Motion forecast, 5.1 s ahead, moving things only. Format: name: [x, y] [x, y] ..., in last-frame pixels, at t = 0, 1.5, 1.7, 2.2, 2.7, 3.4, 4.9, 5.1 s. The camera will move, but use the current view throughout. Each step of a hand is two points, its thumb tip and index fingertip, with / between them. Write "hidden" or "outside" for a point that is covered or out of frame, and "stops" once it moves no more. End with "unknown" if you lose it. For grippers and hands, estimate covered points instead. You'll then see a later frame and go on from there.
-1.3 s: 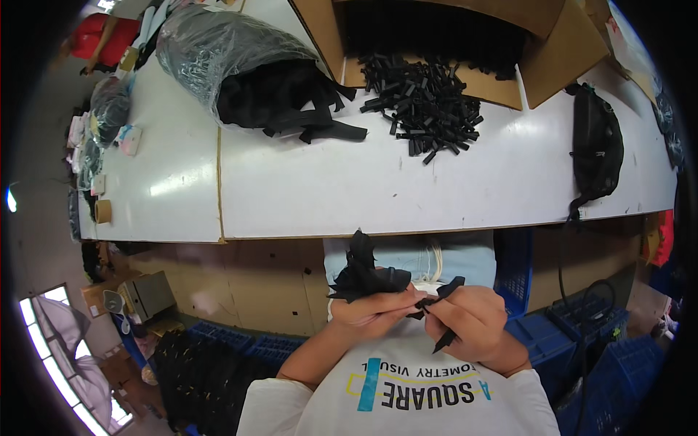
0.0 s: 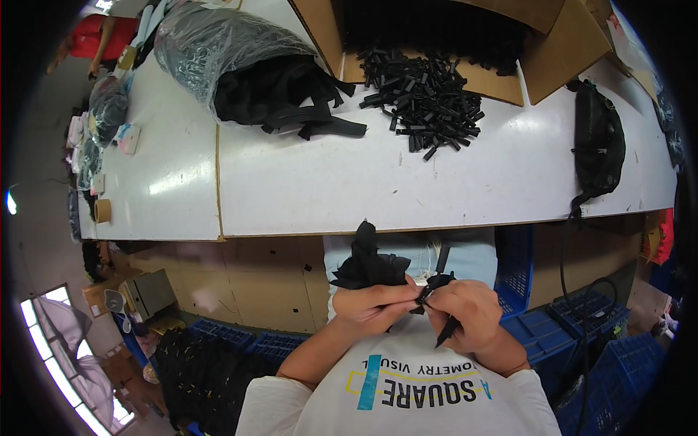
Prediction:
bundle of black zipper strips: [368, 266] [385, 274] [383, 275] [380, 282] [384, 279] [384, 276] [373, 280] [377, 280]
black zipper slider with pull tab: [442, 264] [430, 284] [428, 280] hidden hidden hidden hidden [427, 276]
left hand: [417, 301]/[417, 290] [406, 304]/[416, 294] [405, 306]/[415, 296] [405, 311]/[413, 301] stops

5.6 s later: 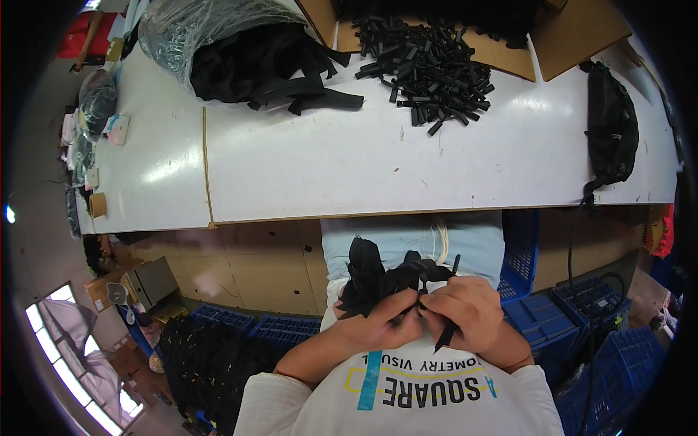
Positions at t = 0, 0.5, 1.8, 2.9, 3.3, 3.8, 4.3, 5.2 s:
bundle of black zipper strips: [369, 279] [370, 276] [377, 283] [391, 279] [398, 276] [385, 272] [375, 269] [376, 275]
black zipper slider with pull tab: [423, 281] [423, 275] hidden [433, 271] [434, 269] [435, 267] [436, 264] [451, 270]
left hand: [415, 309]/[415, 295] [416, 302]/[416, 289] [400, 302]/[412, 293] [413, 291]/[412, 294] [397, 295]/[407, 298] [416, 301]/[425, 294] stops

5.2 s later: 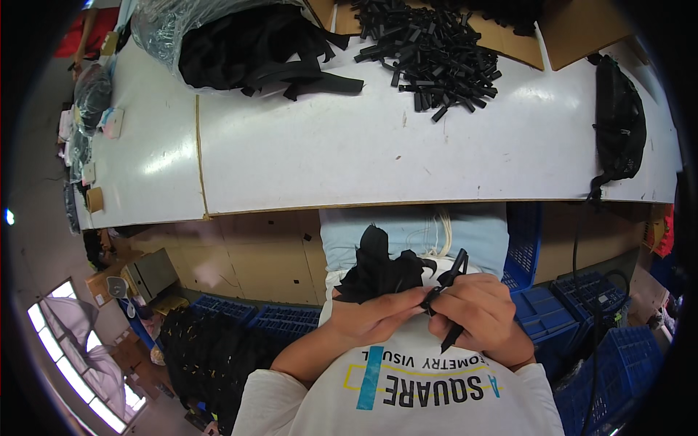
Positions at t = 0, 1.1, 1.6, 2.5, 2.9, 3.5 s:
black zipper slider with pull tab: [456, 266] [453, 262] [444, 257] [453, 261] hidden hidden

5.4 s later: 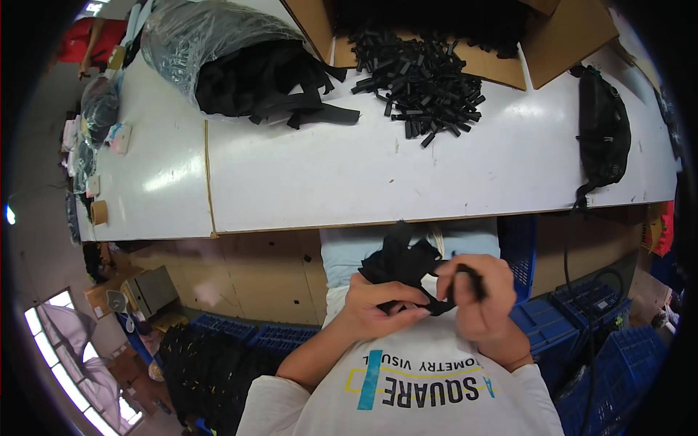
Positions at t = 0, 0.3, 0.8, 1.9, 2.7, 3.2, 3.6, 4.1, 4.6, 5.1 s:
bundle of black zipper strips: [397, 262] [402, 268] [397, 257] [401, 263] [405, 245] [411, 277] [400, 279] [405, 254] [400, 276] [395, 262]
black zipper strip: [449, 299] [458, 271] [465, 249] [449, 295] [446, 296] [447, 308] [440, 291] [440, 288] [447, 286] [447, 277]
left hand: [423, 312]/[422, 301] [426, 315]/[425, 307] [413, 310]/[413, 305] [407, 291]/[419, 291] [426, 302]/[424, 281] [434, 320]/[422, 309] [435, 308]/[427, 302] [431, 301]/[421, 285] [428, 302]/[423, 297] [423, 288]/[418, 282]
right hand: [448, 282]/[444, 269] [425, 271]/[441, 254] [436, 281]/[443, 265] [460, 290]/[467, 287] [427, 302]/[429, 297] [429, 311]/[426, 304] [425, 297]/[425, 300] [425, 293]/[426, 293] [430, 290]/[441, 296] [433, 272]/[439, 288]

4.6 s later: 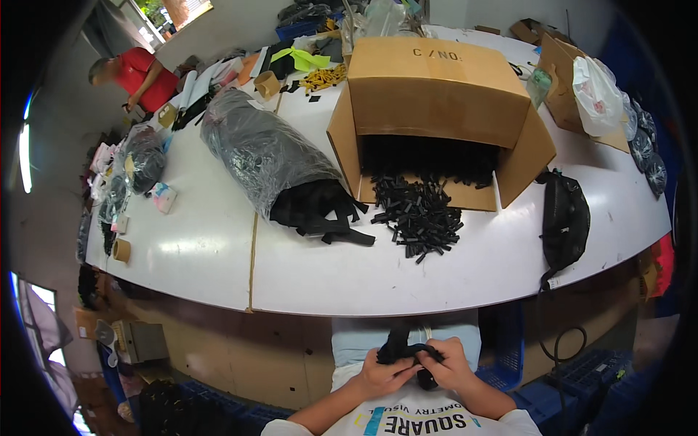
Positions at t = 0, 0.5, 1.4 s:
bundle of black zipper strips: [396, 349] [393, 339] [361, 332]
black zipper strip: [430, 354] [429, 347] [460, 276]
left hand: [416, 367]/[413, 362] [412, 357]/[409, 352] [386, 346]/[382, 346]
right hand: [417, 357]/[426, 361] [418, 343]/[424, 355] [482, 230]/[468, 250]

